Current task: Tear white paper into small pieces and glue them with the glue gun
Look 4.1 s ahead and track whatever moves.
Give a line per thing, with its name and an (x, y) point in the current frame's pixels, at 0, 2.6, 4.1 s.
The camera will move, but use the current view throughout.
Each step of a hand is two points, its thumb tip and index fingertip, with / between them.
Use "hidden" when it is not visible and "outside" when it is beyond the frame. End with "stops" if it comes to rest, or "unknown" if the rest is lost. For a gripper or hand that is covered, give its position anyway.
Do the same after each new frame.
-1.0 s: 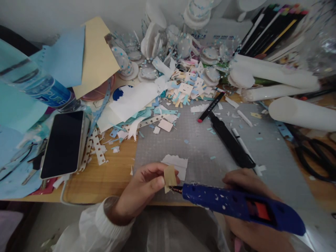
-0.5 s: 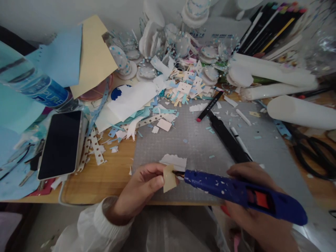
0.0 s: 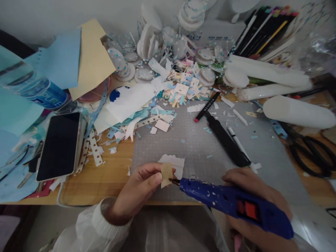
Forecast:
blue hot glue gun: (236, 203) (313, 161) outside
small tan paper piece: (166, 175) (174, 166) (164, 178)
left hand: (163, 176)/(172, 172) (175, 172)/(175, 163) (158, 204)/(169, 184)
right hand: (226, 201)/(221, 181) (282, 164)/(302, 163) (179, 211)/(173, 193)

